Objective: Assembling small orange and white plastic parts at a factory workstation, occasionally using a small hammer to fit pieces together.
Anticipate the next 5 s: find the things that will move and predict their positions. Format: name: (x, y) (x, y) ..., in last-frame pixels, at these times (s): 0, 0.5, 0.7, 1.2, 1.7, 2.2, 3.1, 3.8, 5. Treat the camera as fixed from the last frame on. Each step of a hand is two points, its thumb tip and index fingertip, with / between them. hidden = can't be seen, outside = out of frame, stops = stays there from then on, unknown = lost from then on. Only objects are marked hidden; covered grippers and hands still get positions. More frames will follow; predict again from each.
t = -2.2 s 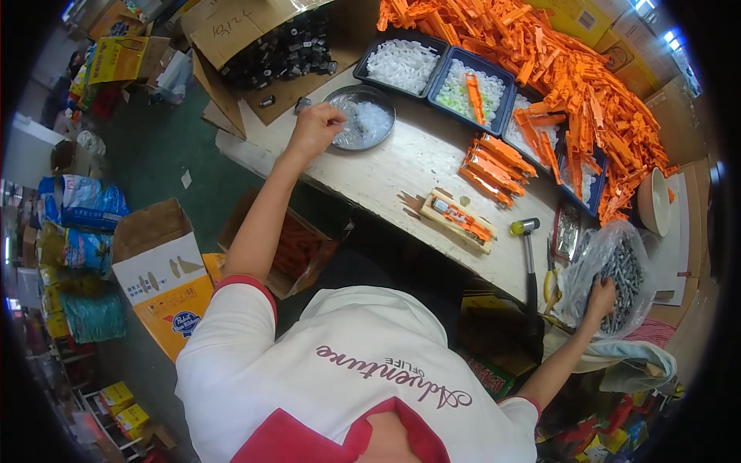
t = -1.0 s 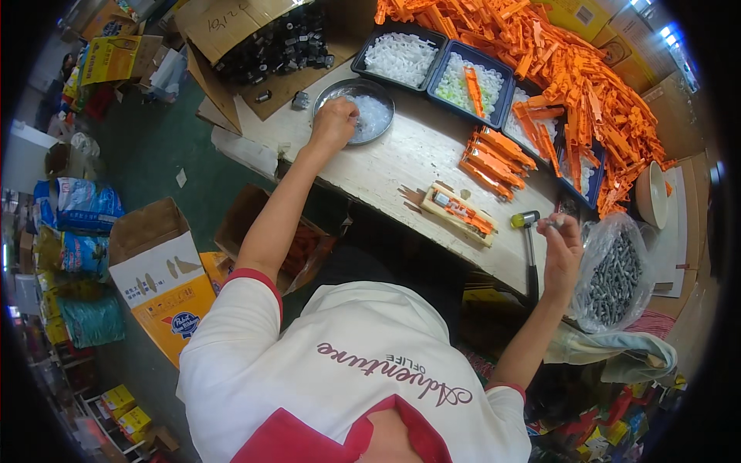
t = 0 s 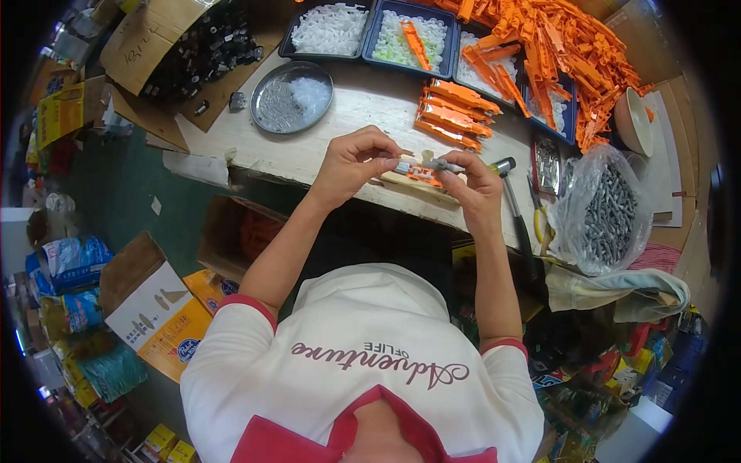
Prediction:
gray plastic plunger: (441, 166) (432, 166) (427, 171) (436, 181) (461, 184) (451, 182) (446, 182) (444, 187) hidden
left hand: (395, 166)/(398, 156) (397, 166)/(401, 157) (401, 168)/(407, 159) (414, 180)/(424, 174) (420, 178)/(423, 163) (425, 179)/(428, 165) (418, 180)/(427, 178) (418, 181)/(426, 179) (409, 183)/(413, 151)
right hand: (439, 174)/(441, 161) (432, 179)/(433, 163) (433, 184)/(433, 167) (439, 193)/(439, 175) (469, 193)/(469, 182) (459, 190)/(458, 179) (471, 198)/(456, 184) (494, 151)/(490, 142) (442, 186)/(442, 166)

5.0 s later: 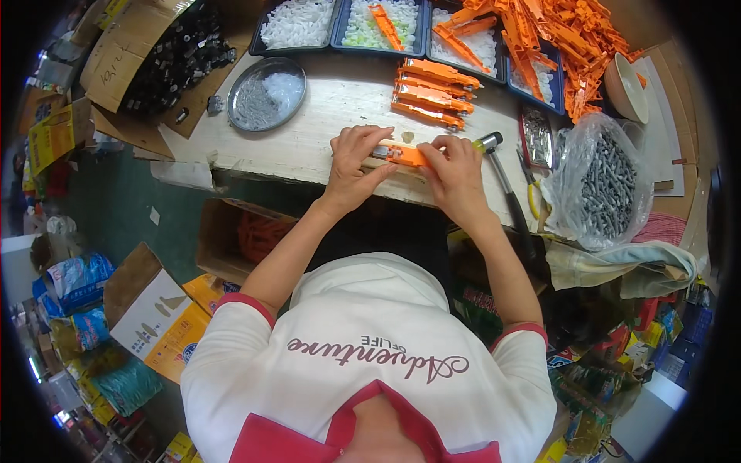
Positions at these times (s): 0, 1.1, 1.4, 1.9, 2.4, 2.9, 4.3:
small hammer with yellow tip: (506, 185) (505, 184) (486, 186) (472, 188) (469, 185) (442, 159) (513, 184)
orange plastic housing cover: (409, 156) (415, 158) (415, 158) (414, 159) (410, 155) (407, 155) (442, 73)
left hand: (392, 167)/(392, 134) (372, 159)/(404, 156) (370, 157)/(415, 162) (375, 155)/(415, 163) (380, 150)/(408, 134) (381, 157)/(397, 122) (414, 103)/(435, 96)
right hand: (426, 168)/(424, 147) (499, 177)/(505, 164) (479, 179)/(480, 170) (461, 177)/(468, 179) (454, 177)/(463, 179) (435, 139)/(444, 143) (499, 168)/(501, 158)

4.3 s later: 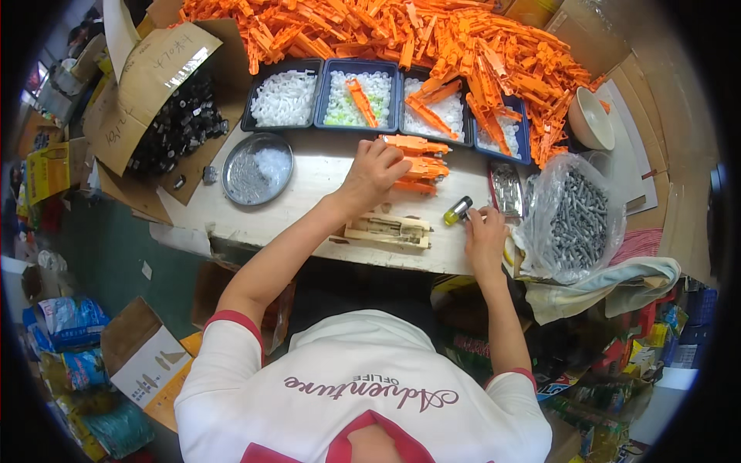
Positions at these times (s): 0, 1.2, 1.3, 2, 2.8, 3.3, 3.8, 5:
orange plastic housing half: hidden (438, 38) (441, 39) (390, 222) (365, 225) (375, 224) stops
small silver motor: (210, 175) (210, 175) (210, 175) (210, 175) (214, 187) (213, 191) (310, 206) (363, 223)
left hand: (390, 175)/(408, 167) (212, 207)/(211, 201) (211, 207)/(210, 201) (224, 189)/(212, 173) (216, 191)/(212, 182) (217, 194)/(215, 184) (309, 202)/(313, 196) (364, 220)/(364, 216)
right hand: (473, 224)/(474, 214) (429, 61)/(432, 62) (435, 62)/(437, 62) (405, 233)/(395, 231) (374, 223)/(356, 218) (391, 230)/(366, 220) (379, 240)/(366, 220) (385, 219)/(384, 211)

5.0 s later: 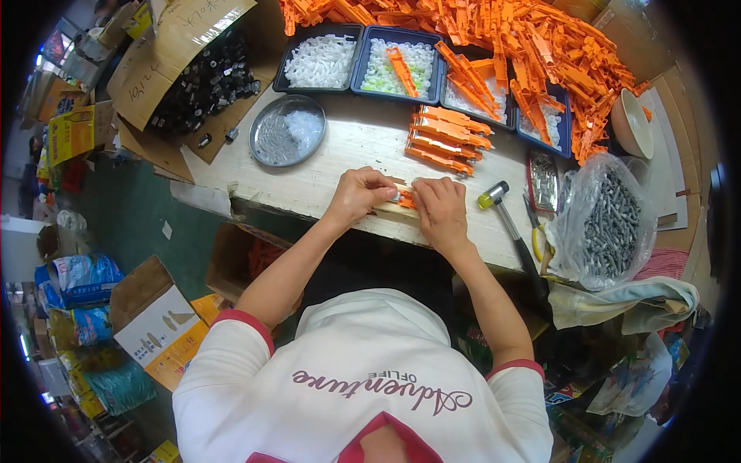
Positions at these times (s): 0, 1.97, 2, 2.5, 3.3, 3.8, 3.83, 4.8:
orange plastic housing half: (409, 199) (428, 208) stops
small white plastic gear: hidden hidden hidden (401, 216) (423, 225) (420, 220) (420, 220) (427, 201)
left hand: (395, 195)/(395, 190) (389, 114)/(395, 110) (392, 121)/(398, 117) (408, 216)/(416, 209) (419, 228)/(433, 207) (418, 224)/(429, 203) (418, 224)/(429, 202) (418, 198)/(423, 187)
right hand: (417, 196)/(417, 187) (539, 179)/(539, 172) (540, 180)/(540, 174) (507, 190)/(509, 189) (441, 226)/(434, 222) (431, 220)/(428, 216) (432, 218)/(428, 214) (434, 199)/(436, 197)

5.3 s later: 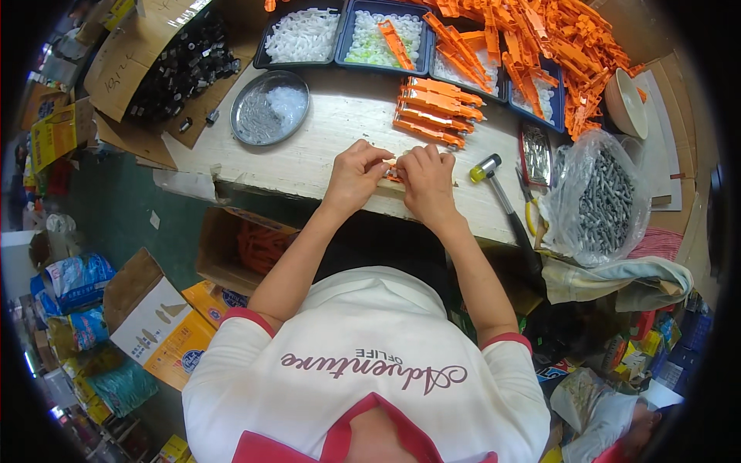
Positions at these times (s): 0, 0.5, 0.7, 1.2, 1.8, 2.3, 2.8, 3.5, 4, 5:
small white plastic gear: hidden hidden hidden hidden (457, 147) (433, 177) (430, 179) (418, 167) (413, 166) hidden
left hand: (387, 166)/(391, 156) (396, 168)/(390, 162) (412, 137)/(410, 134) (451, 64)/(449, 62) (455, 153)/(459, 144) (429, 184)/(438, 172) (425, 185)/(433, 175) (410, 169)/(412, 165) (400, 163)/(401, 157) (398, 179)/(400, 170)
right hand: (404, 171)/(402, 168) (429, 163)/(433, 157) (475, 171)/(479, 167) (496, 185)/(500, 182) (484, 160)/(490, 156) (443, 166)/(449, 161) (440, 167)/(447, 162) (430, 173)/(431, 170) (426, 175)/(425, 171) (420, 187)/(409, 175)

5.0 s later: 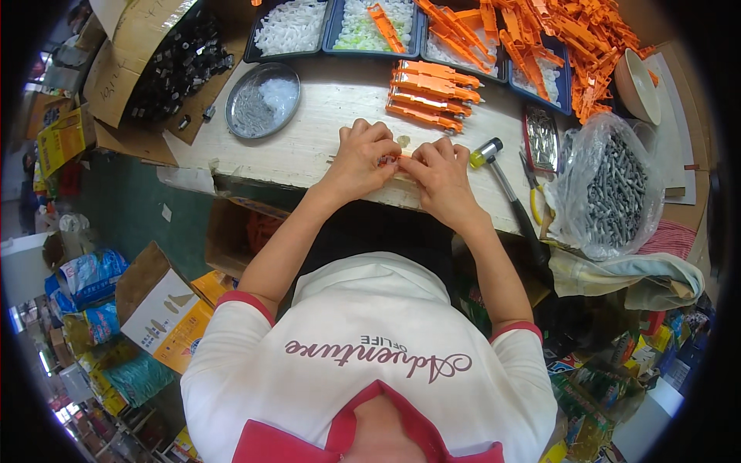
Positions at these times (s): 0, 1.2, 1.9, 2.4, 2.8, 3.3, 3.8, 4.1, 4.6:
small white plastic gear: hidden hidden (458, 146) (445, 158) (444, 163) (435, 164) (430, 155) (427, 155) (422, 160)
left hand: (394, 167)/(396, 157) (521, 82)/(523, 80) (446, 142)/(454, 133) (436, 157)/(441, 149) (436, 168)/(441, 156) (424, 173)/(429, 160) (423, 165)/(426, 150) (416, 163)/(422, 146) (415, 175)/(419, 155)
right hand: (418, 175)/(405, 163) (536, 149)/(535, 147) (499, 151)/(499, 144) (468, 159)/(466, 153) (460, 164)/(454, 155) (449, 169)/(438, 157) (443, 165)/(438, 153) (437, 167)/(438, 157) (432, 170)/(437, 163)

